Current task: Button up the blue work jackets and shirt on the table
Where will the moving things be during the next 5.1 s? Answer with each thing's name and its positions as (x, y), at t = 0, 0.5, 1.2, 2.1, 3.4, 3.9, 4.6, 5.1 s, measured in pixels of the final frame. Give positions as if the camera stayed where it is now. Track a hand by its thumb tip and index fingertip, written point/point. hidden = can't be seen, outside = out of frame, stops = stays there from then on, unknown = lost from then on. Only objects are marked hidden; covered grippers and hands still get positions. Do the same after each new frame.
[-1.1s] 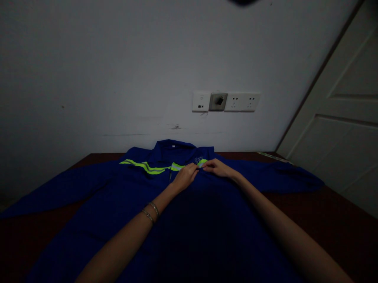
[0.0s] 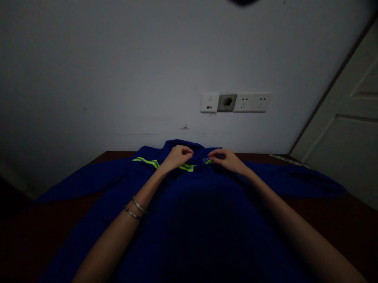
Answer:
dark blue work jacket with reflective stripes: (184, 200) (176, 213) (174, 225) (176, 231) (176, 225) (176, 225) (175, 227) (177, 235)
left hand: (191, 157)/(194, 156) (176, 186)/(171, 193) (173, 186)/(174, 196) (179, 190)/(172, 201) (175, 192)/(175, 193) (174, 194)/(179, 194) (175, 194)/(179, 193) (172, 204)/(173, 203)
right hand: (211, 160)/(207, 158) (190, 192)/(186, 194) (180, 201)/(179, 199) (183, 200)/(179, 195) (183, 192)/(181, 193) (181, 192)/(181, 193) (178, 200)/(183, 200) (186, 204)/(192, 210)

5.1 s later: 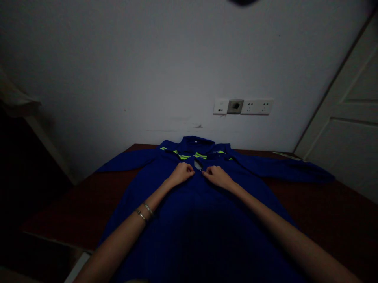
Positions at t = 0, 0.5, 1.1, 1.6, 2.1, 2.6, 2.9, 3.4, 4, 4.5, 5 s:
left hand: (193, 174)/(193, 174) (199, 196)/(196, 197) (197, 192)/(193, 193) (198, 195)/(193, 195) (195, 195)/(193, 195) (198, 201)/(203, 198) (193, 196)/(197, 195) (197, 192)/(200, 194) (196, 192)/(198, 194) (194, 191)/(196, 193) (189, 194)/(190, 178)
right hand: (203, 173)/(207, 179) (204, 197)/(199, 197) (196, 192)/(197, 190) (197, 192)/(197, 190) (200, 193)/(198, 194) (201, 192)/(202, 193) (201, 192)/(203, 193) (201, 193)/(202, 194) (201, 193)/(204, 200) (206, 190)/(209, 198) (208, 199)/(205, 182)

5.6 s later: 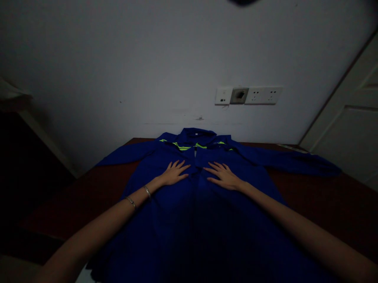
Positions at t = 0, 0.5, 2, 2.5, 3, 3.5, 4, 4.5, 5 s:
dark blue work jacket with reflective stripes: (197, 179) (196, 182) (197, 188) (197, 192) stops
left hand: (188, 176)/(190, 165) (193, 199)/(192, 202) (201, 182)/(198, 188) (202, 195)/(200, 192) (199, 199)/(197, 198) (195, 201)/(192, 202) (194, 192)/(196, 190) (201, 196)/(203, 190) (193, 194)/(197, 189)
right hand: (208, 180)/(204, 169) (207, 198)/(202, 201) (204, 185)/(205, 186) (203, 190)/(203, 191) (201, 191)/(202, 192) (201, 198)/(200, 196) (202, 191)/(202, 190) (201, 191)/(203, 195) (205, 192)/(204, 192)

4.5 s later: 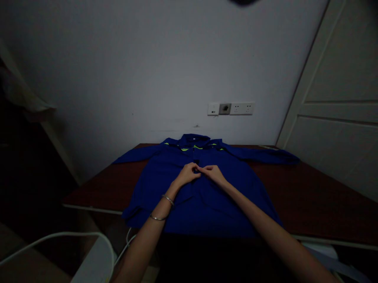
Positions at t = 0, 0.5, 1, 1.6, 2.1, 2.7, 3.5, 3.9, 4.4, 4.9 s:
left hand: (199, 174)/(200, 171) (193, 174)/(196, 171) (198, 173)/(199, 173) (195, 165)/(195, 163) (204, 178)/(203, 179) (200, 175)/(200, 176) (201, 176)/(198, 178) (200, 179)/(198, 180) (199, 181)/(201, 182) (200, 183)/(203, 182)
right hand: (199, 169)/(201, 174) (202, 170)/(201, 172) (202, 171)/(201, 172) (209, 163)/(208, 165) (209, 154)/(208, 156) (203, 176)/(203, 175) (202, 175)/(203, 176) (202, 175)/(203, 177) stops

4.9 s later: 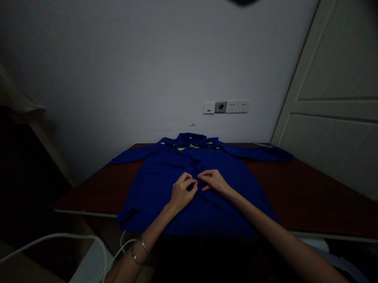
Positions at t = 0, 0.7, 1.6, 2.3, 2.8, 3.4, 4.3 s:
dark blue work jacket with reflective stripes: (193, 174) (193, 174) (191, 176) (190, 168) (188, 161) (186, 149) (182, 131)
left hand: (196, 183)/(198, 182) (195, 181)/(198, 182) (170, 137)/(168, 134) (177, 135)/(177, 135) unknown
right hand: (197, 176)/(198, 178) (197, 177)/(198, 179) (211, 160)/(209, 161) (208, 142)/(206, 142) (212, 144)/(210, 146) (204, 123)/(201, 117) (182, 76)/(180, 75)

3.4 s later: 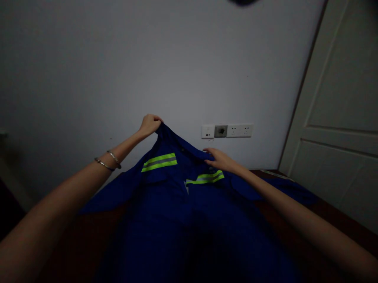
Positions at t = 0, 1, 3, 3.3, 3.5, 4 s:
dark blue work jacket with reflective stripes: (183, 208) (176, 217) (109, 187) (103, 196) (98, 203) (101, 212)
left hand: (158, 124)/(163, 123) (171, 114)/(172, 113) (126, 125)/(125, 124) unknown
right hand: (206, 162)/(202, 152) (176, 107)/(173, 105) unknown

